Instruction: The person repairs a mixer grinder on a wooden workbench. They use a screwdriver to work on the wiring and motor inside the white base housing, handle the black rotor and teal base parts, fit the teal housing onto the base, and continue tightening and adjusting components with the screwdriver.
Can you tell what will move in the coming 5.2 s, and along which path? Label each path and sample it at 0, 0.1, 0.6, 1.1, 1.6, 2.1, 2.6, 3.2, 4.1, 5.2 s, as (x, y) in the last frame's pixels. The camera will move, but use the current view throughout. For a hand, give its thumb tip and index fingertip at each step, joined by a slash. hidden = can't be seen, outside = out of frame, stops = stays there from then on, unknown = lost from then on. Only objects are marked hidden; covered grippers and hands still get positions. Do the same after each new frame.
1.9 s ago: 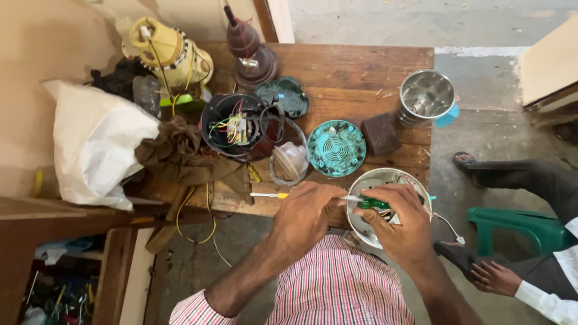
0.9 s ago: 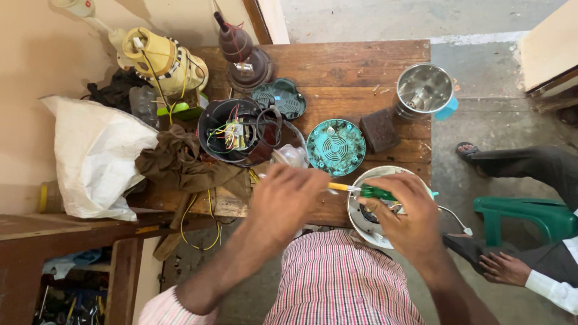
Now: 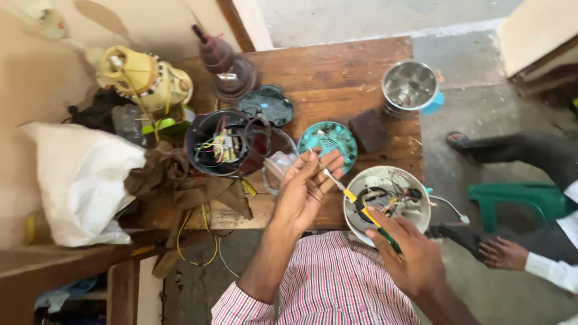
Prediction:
green-handled screwdriver with yellow shaft: (360, 207) (365, 206) (379, 229) (385, 241) (400, 250) outside hidden hidden hidden (422, 203)
left hand: (311, 154)/(318, 152) (322, 161)/(328, 159) (347, 177)/(357, 179) (354, 195)/(369, 198) (369, 207)/(382, 210) (338, 280)/(357, 198) outside/(421, 311) outside/(445, 301) outside (375, 221)/(345, 173)
right hand: (371, 237)/(372, 210) (374, 239)/(375, 211) (394, 266)/(390, 247) (396, 274)/(404, 259) (413, 283)/(418, 268) (561, 310)/(543, 290) (346, 217)/(344, 210) (339, 235)/(339, 229) (451, 229)/(442, 213) (460, 225)/(464, 212)

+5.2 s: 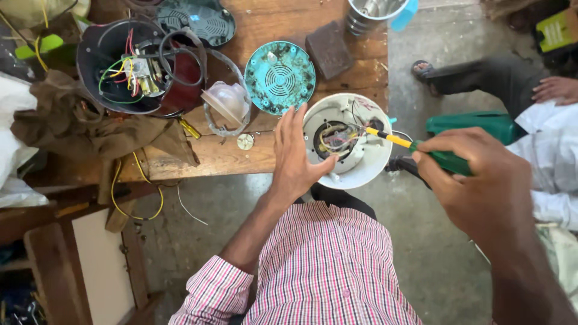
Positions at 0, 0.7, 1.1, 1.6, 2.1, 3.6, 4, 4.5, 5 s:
green-handled screwdriver with yellow shaft: (384, 135) (426, 147) (421, 167) (409, 178) (410, 181) (335, 156) (336, 156) (370, 159) (395, 148)
left hand: (334, 158)/(301, 106) (357, 199)/(363, 189) (348, 174)/(348, 176) (349, 165)/(347, 168) (350, 165)/(348, 166) (277, 108)/(290, 106) (284, 109)/(298, 107) (334, 140)/(345, 138) (331, 159)/(335, 148)
right hand: (421, 157)/(427, 143) (478, 166)/(489, 159) (468, 198)/(478, 197) (453, 209)/(458, 207) (454, 209)/(460, 207) (351, 189)/(354, 166) (357, 186)/(354, 166) (396, 194)/(403, 173) (420, 178)/(428, 159)

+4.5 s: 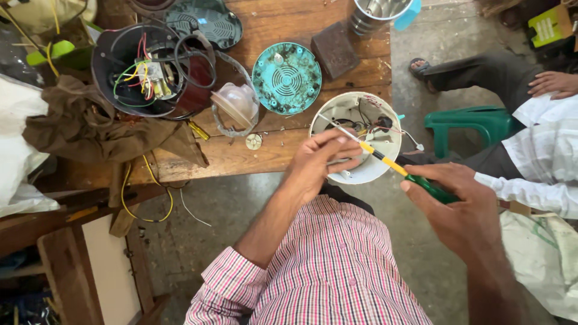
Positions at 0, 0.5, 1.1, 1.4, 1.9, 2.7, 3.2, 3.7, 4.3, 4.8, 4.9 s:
green-handled screwdriver with yellow shaft: (378, 155) (402, 144) (387, 133) (368, 135) (383, 161) (370, 179) (397, 171) (404, 162) stops
left hand: (341, 138)/(352, 136) (339, 157)/(341, 146) (344, 154)/(304, 123) (345, 157)/(306, 125) (354, 195)/(299, 155) (370, 191)/(310, 152) (367, 189)/(309, 150) (366, 189)/(307, 150) stops
right hand: (405, 188)/(411, 168) (427, 172)/(434, 154) (405, 151)/(409, 136) (389, 152)/(389, 136) (412, 182)/(413, 166) (393, 198)/(389, 186) (417, 189)/(419, 173) (419, 180)/(421, 170) (417, 181)/(417, 170) stops

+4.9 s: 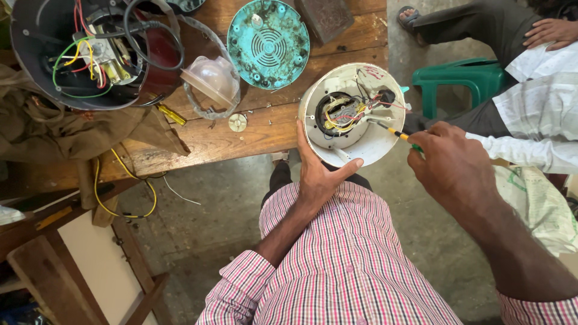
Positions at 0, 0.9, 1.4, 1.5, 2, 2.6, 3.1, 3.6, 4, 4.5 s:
green-handled screwdriver with yellow shaft: (398, 134) (388, 128) (385, 125) (384, 124) (386, 130) (416, 130) (390, 122) (382, 117) (373, 116) (373, 110)
left hand: (358, 163)/(295, 124) (358, 163)/(294, 122) (358, 161)/(295, 120) (356, 158)/(290, 120) (355, 149)/(356, 131) (344, 133)/(343, 131) (346, 128)/(344, 122) (342, 129)/(339, 119) (345, 135)/(350, 124) (341, 128)/(339, 117)
right hand: (413, 154)/(412, 142) (395, 138)/(401, 129) (391, 140)/(398, 123) (391, 136)/(395, 127) (399, 144)/(405, 137) (461, 152)/(461, 141) (371, 143)/(372, 136) (363, 137)/(363, 130) (357, 136)/(355, 128) (352, 124)/(353, 108)

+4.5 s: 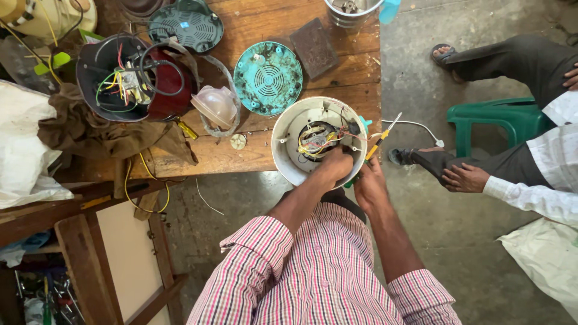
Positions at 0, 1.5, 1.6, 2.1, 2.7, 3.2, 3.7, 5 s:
green-handled screwdriver with yellow shaft: (378, 143) (391, 172) (390, 158) (370, 164) (370, 148) (370, 151) (367, 154) (359, 145)
left hand: (348, 157)/(350, 147) (355, 163)/(360, 155) (358, 161)/(366, 158) (361, 162)/(368, 156) (365, 154)/(365, 148) (367, 160)/(365, 161) (360, 158)/(363, 143) (352, 154)/(359, 154)
right hand: (354, 154)/(359, 139) (428, 196)/(436, 182) (421, 191)/(431, 181) (369, 178)/(375, 170) (372, 152)/(378, 145) (367, 153)/(375, 148) (366, 160)/(373, 152) (354, 147)/(361, 140)

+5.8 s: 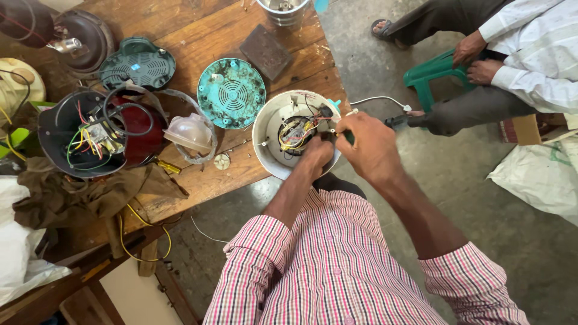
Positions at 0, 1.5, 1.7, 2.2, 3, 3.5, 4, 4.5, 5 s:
green-handled screwdriver with yellow shaft: (343, 135) (346, 131) (350, 134) (347, 139) (389, 125) (399, 118) (261, 187) (238, 161) (235, 162)
left hand: (331, 144)/(333, 136) (328, 142)/(335, 130) (327, 144)/(333, 132) (333, 137)/(331, 130) (331, 134)/(326, 133) (338, 139)/(333, 136) (248, 187)/(243, 182) (250, 171)/(241, 167) (318, 171)/(277, 129)
right hand: (339, 138)/(341, 131) (341, 131)/(343, 124) (343, 134)/(344, 126) (354, 141)/(354, 130) (440, 129)/(441, 125) (454, 127)/(453, 121) (281, 217)/(276, 213) (268, 187)/(252, 168) (334, 164)/(335, 149)

